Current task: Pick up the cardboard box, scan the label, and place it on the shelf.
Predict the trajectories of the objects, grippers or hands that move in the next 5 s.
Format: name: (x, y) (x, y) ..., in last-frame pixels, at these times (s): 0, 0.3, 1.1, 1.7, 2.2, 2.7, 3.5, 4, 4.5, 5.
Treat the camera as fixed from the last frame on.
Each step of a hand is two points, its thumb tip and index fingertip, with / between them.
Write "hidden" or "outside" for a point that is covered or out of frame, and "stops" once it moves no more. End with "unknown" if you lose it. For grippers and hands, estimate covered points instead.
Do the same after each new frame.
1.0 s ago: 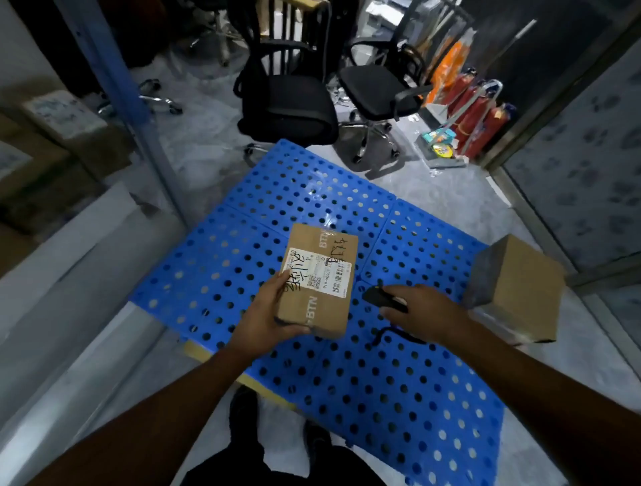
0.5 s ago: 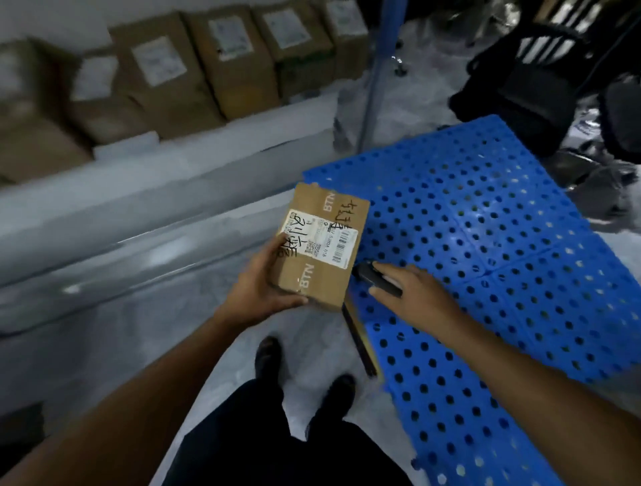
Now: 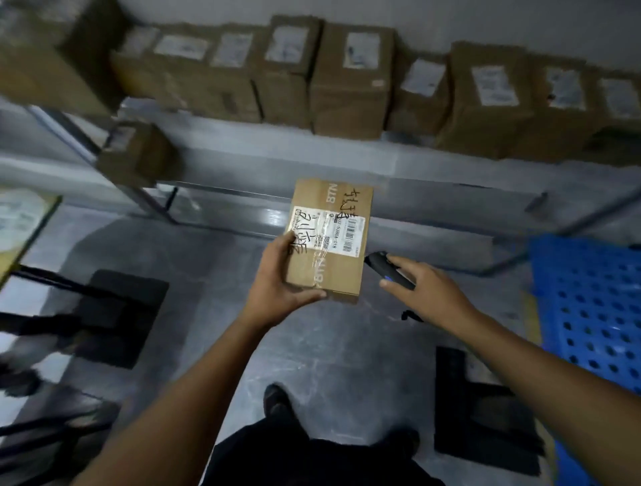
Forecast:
small cardboard box with BTN tape: (329, 238) (221, 213) (178, 160) stops
black handheld barcode scanner: (389, 271) (267, 223) (199, 173) (221, 184) (368, 291) outside outside outside outside outside
left hand: (325, 298)/(295, 235) (213, 249)/(180, 203) (172, 179)/(156, 161) (175, 177)/(170, 166) (320, 264)/(331, 229) outside outside outside outside outside
right hand: (381, 282)/(386, 256) (256, 231)/(265, 214) (194, 175)/(198, 174) (214, 185)/(220, 181) (355, 291)/(374, 279) outside outside outside outside outside

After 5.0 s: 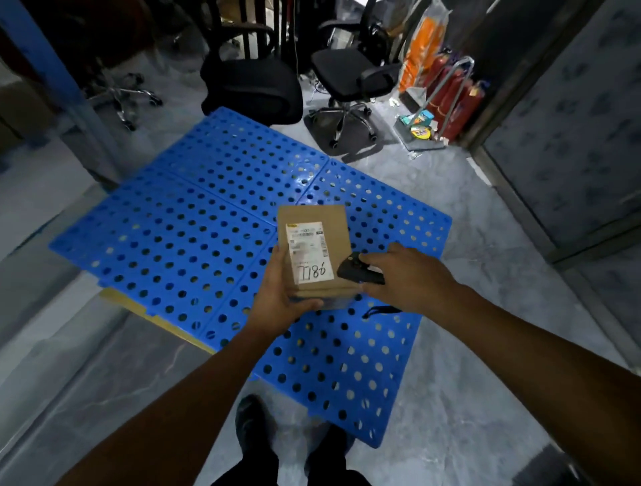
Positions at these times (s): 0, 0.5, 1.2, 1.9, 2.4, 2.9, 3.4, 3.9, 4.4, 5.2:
small cardboard box marked 7786: (317, 255) (307, 258) (173, 380) outside hidden outside outside outside hidden hidden
black handheld barcode scanner: (361, 271) (379, 288) (263, 329) outside outside outside outside outside outside (12, 273)
left hand: (325, 299)/(286, 242) (311, 301)/(286, 249) (218, 408)/(136, 372) outside outside outside outside outside outside outside
right hand: (358, 284)/(358, 252) (381, 299)/(372, 270) (257, 350)/(251, 319) outside outside outside outside outside outside (7, 284)/(14, 262)

